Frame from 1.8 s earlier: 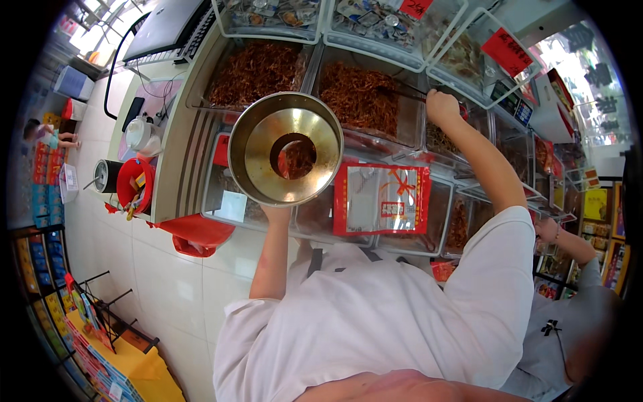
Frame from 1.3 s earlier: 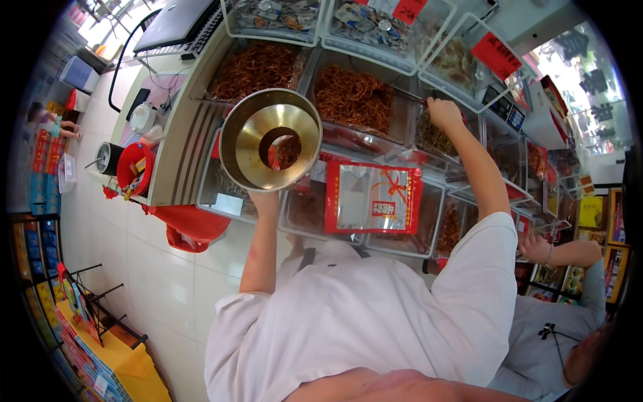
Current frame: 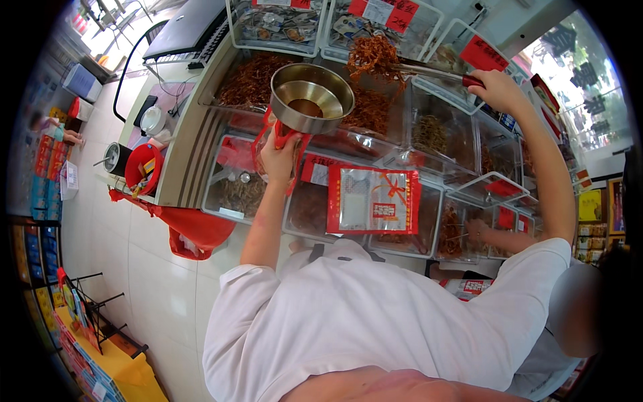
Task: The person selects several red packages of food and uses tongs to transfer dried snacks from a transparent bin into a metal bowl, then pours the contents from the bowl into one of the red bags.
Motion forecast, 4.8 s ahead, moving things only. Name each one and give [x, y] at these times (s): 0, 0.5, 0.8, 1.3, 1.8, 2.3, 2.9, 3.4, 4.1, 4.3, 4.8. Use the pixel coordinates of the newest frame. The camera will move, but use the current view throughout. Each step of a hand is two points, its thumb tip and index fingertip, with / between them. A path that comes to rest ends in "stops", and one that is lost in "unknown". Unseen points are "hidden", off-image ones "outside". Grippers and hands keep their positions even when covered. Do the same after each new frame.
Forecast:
steel bowl-shaped funnel: [311, 97] [340, 88] [338, 87] [331, 111] [315, 128] [326, 136] [306, 127] [294, 137] [296, 141] [309, 145] [301, 139]
metal tongs with red handles: [434, 71] [425, 54] [394, 62] [360, 75] [317, 61] [317, 93] [287, 115] [274, 128] [297, 108] [304, 136] [326, 67]
red snack bag with dried snacks: [278, 151] [299, 142] [298, 139] [280, 148] [281, 169] [274, 158] [260, 165] [290, 194] [296, 196] hidden hidden
left hand: [298, 135]/[287, 122] [326, 121]/[307, 106] [327, 123]/[309, 106] [312, 144]/[307, 135] [299, 161]/[292, 151] [303, 163]/[296, 154] [310, 175]/[284, 149] [303, 169]/[277, 145] [309, 178]/[280, 148] [312, 181]/[283, 149] [307, 172]/[281, 144]
right hand: [473, 90]/[475, 80] [469, 68]/[465, 52] [449, 63]/[431, 43] [410, 51]/[382, 40] [370, 9]/outside [358, 35]/[357, 26] [311, 75]/[303, 73] [304, 86]/[295, 83] [334, 72]/[325, 65] [332, 112]/[326, 106] [385, 23]/[364, 12]

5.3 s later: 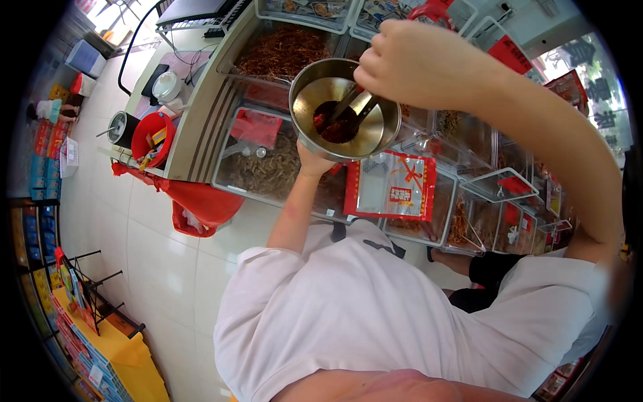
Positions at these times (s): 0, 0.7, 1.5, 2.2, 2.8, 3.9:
steel bowl-shaped funnel: [345, 110] [320, 106] [303, 110] [308, 108] [302, 107] [354, 69]
metal tongs with red handles: [362, 97] [453, 71] [430, 106] [442, 98] [430, 110] [449, 59]
red snack bag with dried snacks: hidden [328, 156] [329, 155] [329, 155] hidden [330, 136]
left hand: [351, 143]/[328, 115] [330, 141]/[306, 114] [322, 145]/[297, 120] [324, 140]/[308, 120] [325, 142]/[303, 119] [358, 111]/[321, 82]
right hand: [398, 72]/[391, 66] [489, 100]/[490, 80] [455, 125]/[459, 121] [465, 121]/[470, 113] [450, 132]/[453, 128] [495, 99]/[497, 82]

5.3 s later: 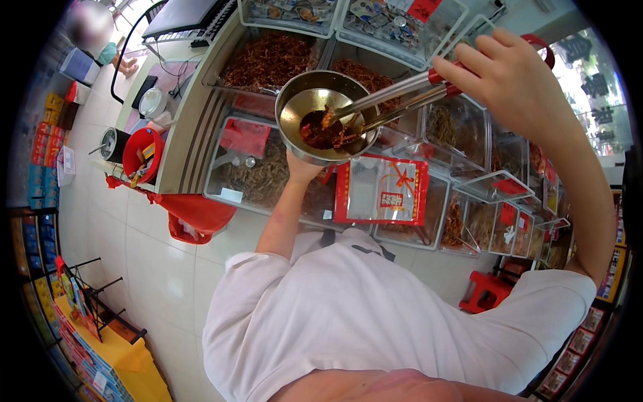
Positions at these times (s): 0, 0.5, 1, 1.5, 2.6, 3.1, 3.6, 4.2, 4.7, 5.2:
steel bowl-shaped funnel: [328, 117] [326, 118] [288, 125] [291, 128] [296, 123] [320, 107] [351, 108] [340, 122] [330, 112] [303, 102]
metal tongs with red handles: [407, 95] [462, 62] [420, 101] [411, 107] [427, 99] [471, 80] [457, 93] [405, 115] [417, 90] [443, 87]
red snack bag with dried snacks: [323, 175] [322, 175] [316, 169] hidden [299, 137] [326, 162] [303, 136] [310, 156] [317, 173] [304, 123]
left hand: [336, 150]/[311, 123] [334, 155]/[306, 125] [312, 156]/[290, 134] [312, 159]/[292, 138] [319, 158]/[296, 135] [335, 146]/[310, 119] [350, 145]/[324, 112] [340, 158]/[314, 123] [336, 148]/[311, 118] [319, 145]/[290, 114]
right hand: [479, 75]/[446, 52] [556, 67]/[528, 29] [446, 119]/[452, 104] [432, 129]/[441, 113] [451, 124]/[454, 114] [499, 112]/[504, 98] [518, 110]/[514, 87] [472, 102]/[452, 81] [495, 83]/[479, 58] [464, 118]/[472, 102]

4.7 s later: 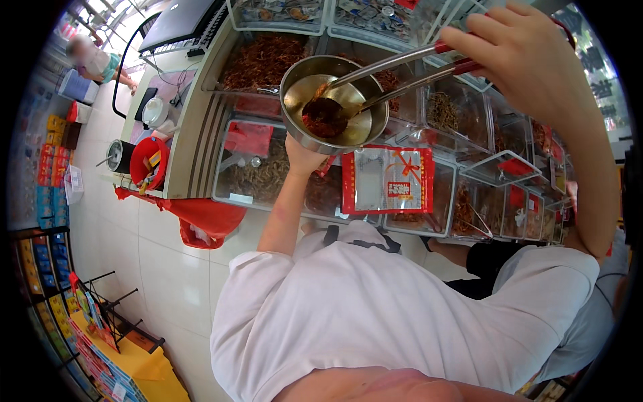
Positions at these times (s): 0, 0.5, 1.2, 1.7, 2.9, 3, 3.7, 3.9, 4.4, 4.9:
steel bowl-shaped funnel: [334, 105] [307, 96] [357, 136] [476, 142] [611, 122] [604, 105] hidden hidden hidden hidden
metal tongs with red handles: [410, 70] [440, 73] [416, 114] stops
red snack bag with dried snacks: [323, 165] [305, 116] [345, 146] [448, 156] [615, 168] [600, 142] [556, 65] [555, 68] [555, 73] [559, 60]
left hand: [342, 140]/[315, 111] [325, 137]/[294, 108] [352, 150]/[333, 113] [460, 178]/[457, 135] [599, 110]/[591, 77] [598, 110]/[589, 72] [419, 288]/[417, 282] [417, 294]/[412, 288] [416, 299]/[409, 291] [412, 302]/[406, 295]
right hand: [489, 60]/[469, 37] [467, 104]/[474, 87] [394, 181]/[403, 146] [466, 193]/[475, 169] [586, 96]/[584, 90] [585, 92]/[582, 87] [540, 25]/[536, 22] [540, 22]/[537, 18] [545, 29]/[543, 22] [573, 38]/[563, 32]

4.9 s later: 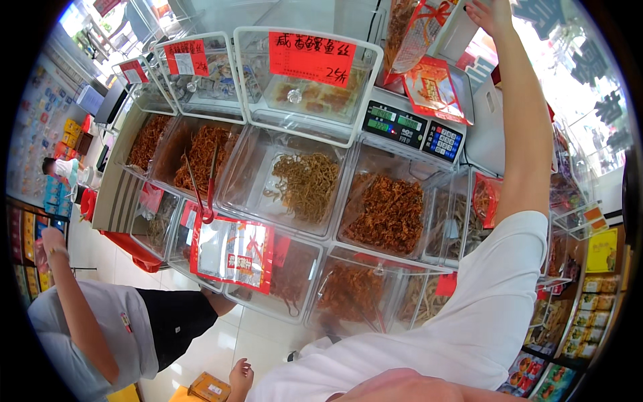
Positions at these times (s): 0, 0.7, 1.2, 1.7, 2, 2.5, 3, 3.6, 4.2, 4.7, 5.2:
steel bowl-shaped funnel: hidden outside outside outside [203, 40] [135, 100] [134, 107] [93, 131] stops
left hand: [249, 369]/[246, 360] [247, 364]/[240, 355] [249, 367]/[242, 357] [239, 375]/[231, 365] [239, 386]/[231, 376] [239, 387]/[230, 380] [236, 386]/[228, 379] [236, 390]/[227, 382] [229, 361]/[227, 353] [285, 362]/[288, 355] [341, 361]/[343, 353]

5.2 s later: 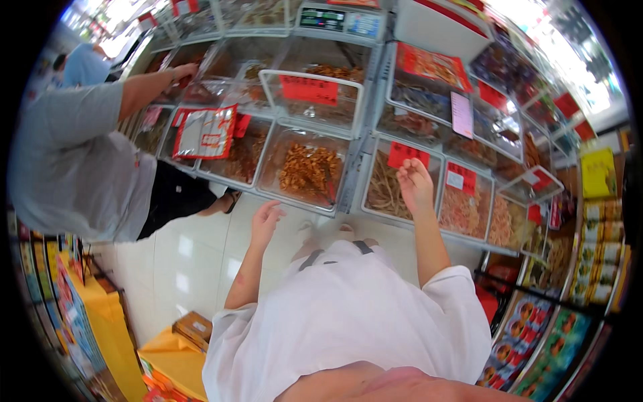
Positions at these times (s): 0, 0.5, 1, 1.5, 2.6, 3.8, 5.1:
empty red bag with clear window: [205, 133] [205, 133] [205, 133] [205, 133] [205, 133] [203, 137] [381, 187]
left hand: [276, 209]/[280, 203] [256, 205]/[258, 197] [237, 231]/[238, 225] [241, 221]/[241, 215] [248, 222]/[250, 218] [238, 146]/[225, 138] [387, 202]/[394, 195]
right hand: [412, 169]/[411, 163] [412, 149]/[406, 157] [373, 137]/[378, 144] [399, 149]/[400, 148] [395, 168]/[396, 166] [393, 215]/[386, 214] [408, 222]/[411, 195]

